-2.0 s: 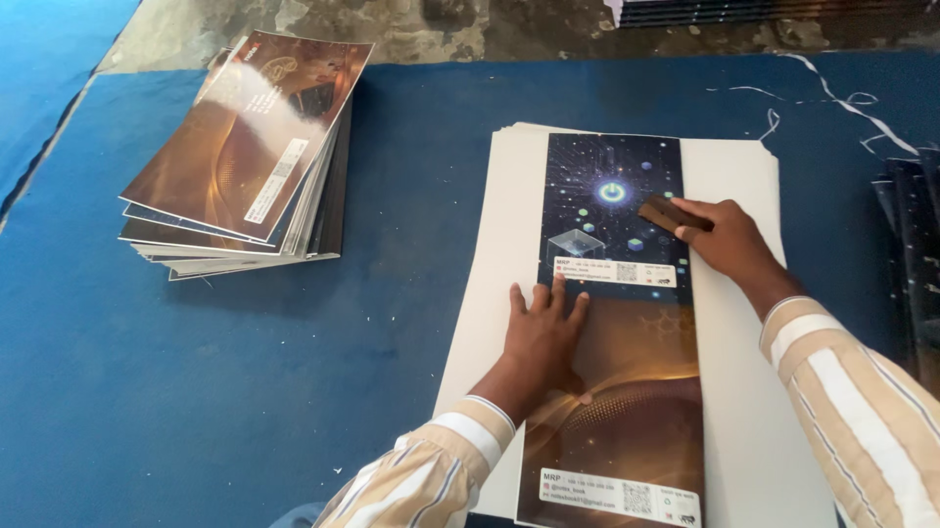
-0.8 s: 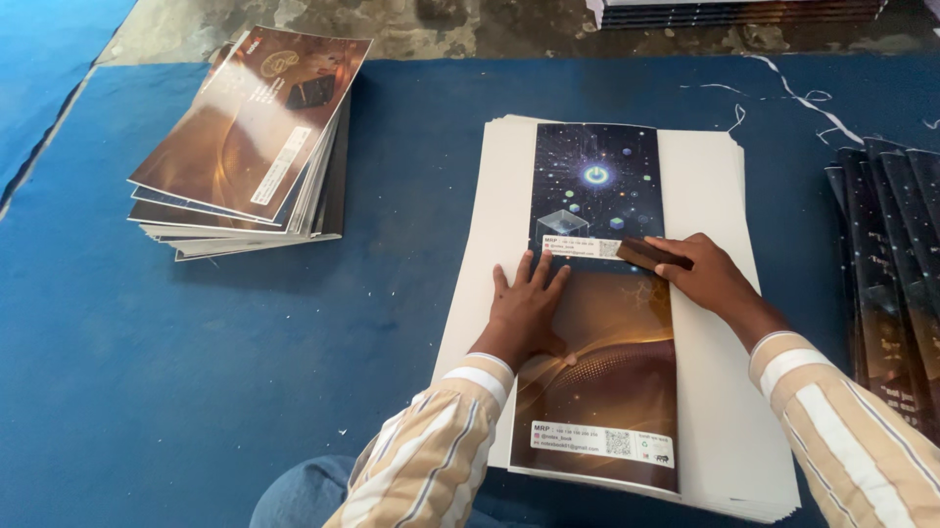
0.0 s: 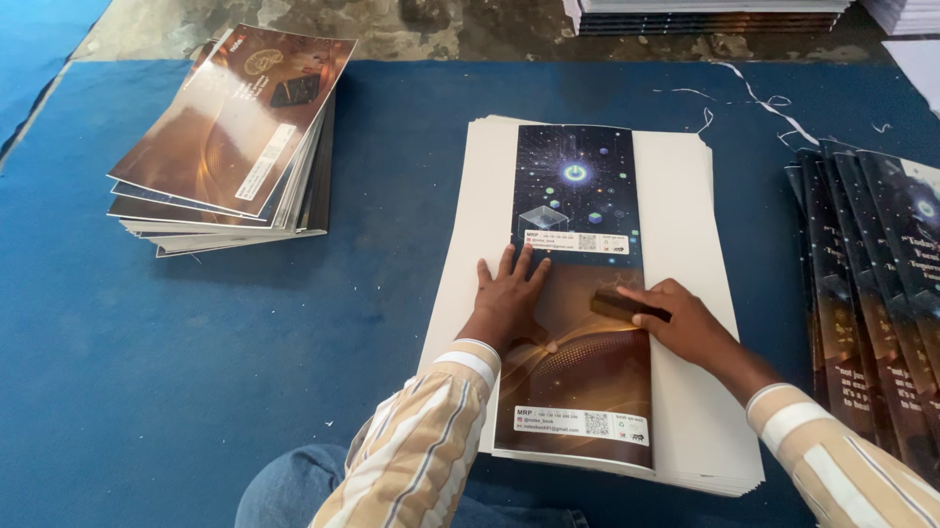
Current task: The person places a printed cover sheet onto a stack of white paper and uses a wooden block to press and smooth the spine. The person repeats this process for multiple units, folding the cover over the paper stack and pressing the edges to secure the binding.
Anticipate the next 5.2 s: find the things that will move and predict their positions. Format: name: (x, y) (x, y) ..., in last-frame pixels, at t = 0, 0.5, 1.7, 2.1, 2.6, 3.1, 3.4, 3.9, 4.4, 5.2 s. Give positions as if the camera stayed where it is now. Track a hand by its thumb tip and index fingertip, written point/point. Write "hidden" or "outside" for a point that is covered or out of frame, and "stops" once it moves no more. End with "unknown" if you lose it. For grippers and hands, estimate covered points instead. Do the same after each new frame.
dark wooden block: (629, 308) (633, 348) (641, 434) (645, 457) (696, 374) (764, 299) (753, 291) (766, 314) stops
printed cover sheet, white inside: (576, 290) (575, 291) (576, 291) (576, 292) (580, 294) (581, 287) (583, 288) (582, 288) (597, 287) (922, 246)
left hand: (547, 356)/(546, 258) (549, 357)/(546, 258) (548, 357)/(546, 259) (548, 357)/(546, 259) (550, 359)/(546, 260) (556, 358)/(546, 259) (558, 361)/(545, 258) (558, 361)/(542, 253) (566, 354)/(541, 248) (568, 333)/(541, 255)
right hand: (636, 319)/(618, 288) (640, 358)/(622, 327) (659, 441)/(616, 424) (653, 462)/(617, 448) (686, 373)/(683, 342) (765, 308)/(786, 294) (739, 305)/(757, 293) (630, 296)/(663, 293) (642, 286)/(643, 280) (891, 265)/(889, 245)

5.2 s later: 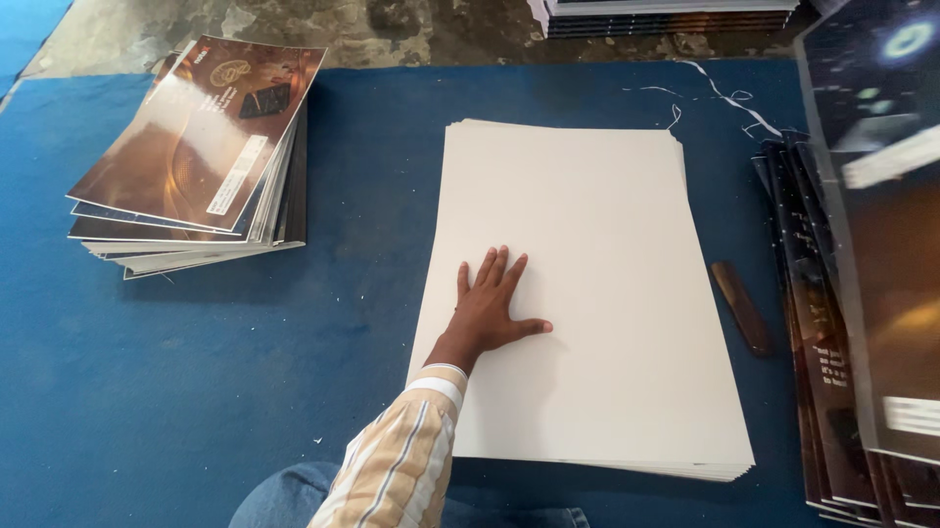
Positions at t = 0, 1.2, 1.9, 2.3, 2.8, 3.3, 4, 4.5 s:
printed cover sheet, white inside: (886, 235) (847, 269) stops
printed cover sheet, white inside: (576, 290) (576, 290) (595, 289) (608, 287) (616, 298) (629, 297) (596, 300) (584, 286)
left hand: (553, 333)/(523, 257) (526, 301)/(505, 254) (478, 289)/(437, 252) (461, 284)/(438, 273) (474, 288)/(442, 276) (478, 293)/(469, 285) (485, 295)/(471, 276) (486, 294)/(470, 265)
right hand: (854, 255)/(851, 236) (709, 329)/(745, 310) (728, 325)/(749, 315) (749, 332)/(769, 315) (758, 345)/(772, 324) (765, 322)/(787, 317) (639, 257)/(641, 232) (563, 288)/(601, 214)

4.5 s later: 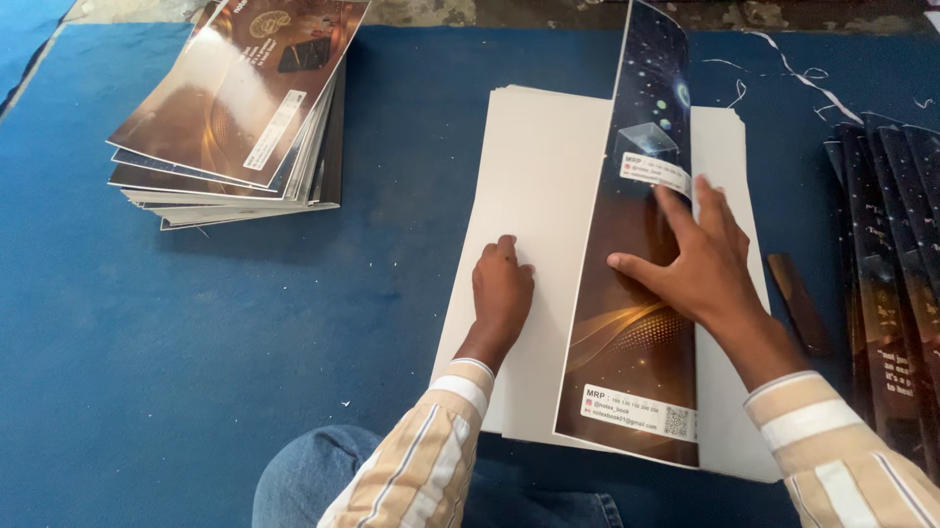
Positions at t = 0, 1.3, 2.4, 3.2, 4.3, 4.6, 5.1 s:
dark wooden block: (797, 304) (797, 304) (797, 304) (797, 304) (782, 275) (791, 291) (696, 239)
printed cover sheet, white inside: (634, 264) (606, 260) (600, 268) stops
left hand: (526, 268)/(511, 237) (551, 265)/(532, 268) (538, 271)/(502, 226) (536, 271)/(539, 233) (558, 290)/(576, 233) (595, 280)/(577, 234) (597, 304)/(578, 230)
right hand: (612, 264)/(658, 189) (617, 242)/(650, 192) (600, 255)/(632, 203) (598, 259)/(629, 210) (785, 274)/(800, 274) (797, 322)/(813, 311) (721, 261)/(705, 221)

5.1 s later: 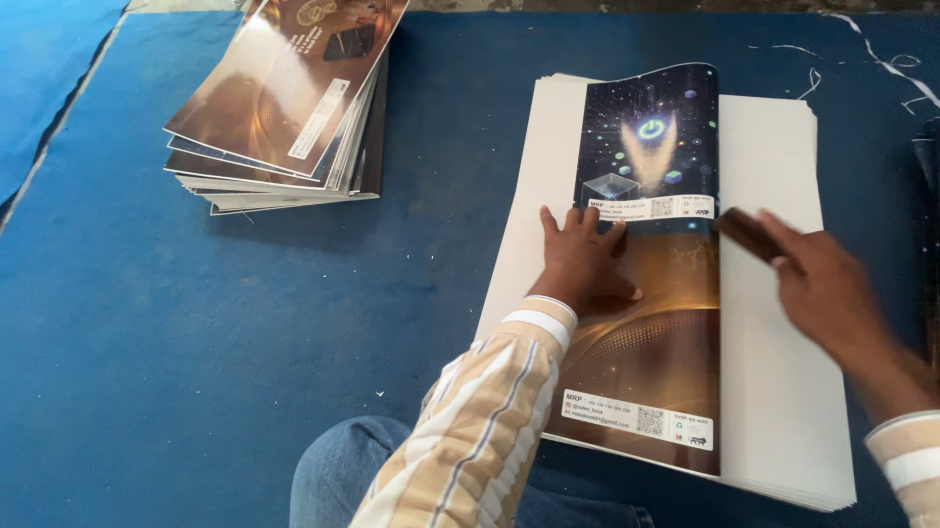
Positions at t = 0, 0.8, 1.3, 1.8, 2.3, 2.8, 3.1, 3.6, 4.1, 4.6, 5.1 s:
dark wooden block: (754, 238) (674, 294) (686, 273) (700, 238) (710, 198) (715, 167) (717, 146) (715, 119) (716, 86) (716, 71) (708, 94)
printed cover sheet, white inside: (643, 271) (638, 261) (637, 258) (639, 254) (642, 254) (643, 252) (644, 251) (643, 246) (645, 237) stops
left hand: (638, 302)/(619, 223) (606, 319)/(615, 220) (603, 317)/(616, 218) (604, 315)/(615, 218) (606, 314)/(617, 215) (608, 312)/(618, 213) (611, 311)/(619, 209) (608, 310)/(618, 210) stops
right hand: (780, 261)/(763, 216) (685, 313)/(672, 277) (695, 293)/(687, 260) (706, 257)/(701, 222) (713, 219)/(713, 184) (715, 188)/(717, 159) (716, 169)/(720, 139) (714, 143)/(718, 117) (716, 111)/(725, 86) (712, 96)/(725, 73) (707, 118)/(712, 89)

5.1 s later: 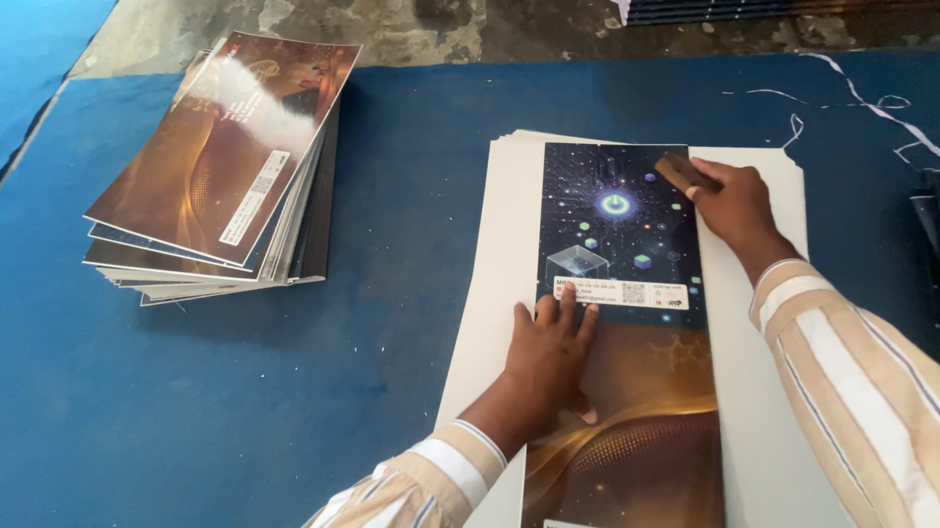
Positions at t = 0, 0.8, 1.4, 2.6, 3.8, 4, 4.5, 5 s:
dark wooden block: (686, 176) (690, 251) (698, 325) (701, 471) outside outside (910, 414) (928, 468)
printed cover sheet, white inside: (623, 340) (624, 368) (627, 378) (628, 387) (630, 391) (628, 391) (637, 389) (645, 382)
left hand: (587, 421)/(592, 304) (586, 426)/(592, 307) (589, 422)/(583, 311) (586, 424)/(581, 315) (584, 426)/(583, 318) (583, 426)/(584, 318) (586, 432)/(582, 320) (603, 427)/(576, 317)
right hand: (689, 192)/(693, 160) (693, 260)/(689, 222) (699, 327)/(692, 287) (704, 459)/(678, 412) outside outside (894, 419)/(917, 394) (731, 399)/(766, 377)

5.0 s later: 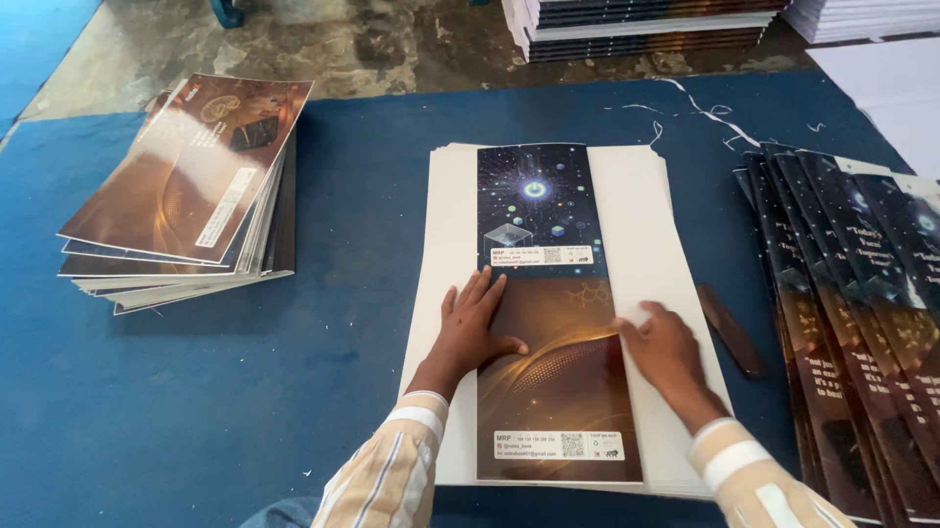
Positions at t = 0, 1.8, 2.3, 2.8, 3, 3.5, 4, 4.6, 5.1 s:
printed cover sheet, white inside: (548, 302) hidden (875, 303) stops
printed cover sheet, white inside: (649, 271) (649, 271) (649, 271) (572, 312) (575, 311) (576, 313) (603, 320) (617, 321) (570, 320)
left hand: (528, 356)/(501, 275) (518, 341)/(503, 283) (512, 341)/(500, 289) (509, 339)/(500, 290) (496, 318)/(485, 280) (444, 307)/(420, 300) (463, 323)/(454, 326) (472, 328)/(459, 329) (475, 325)/(462, 329)

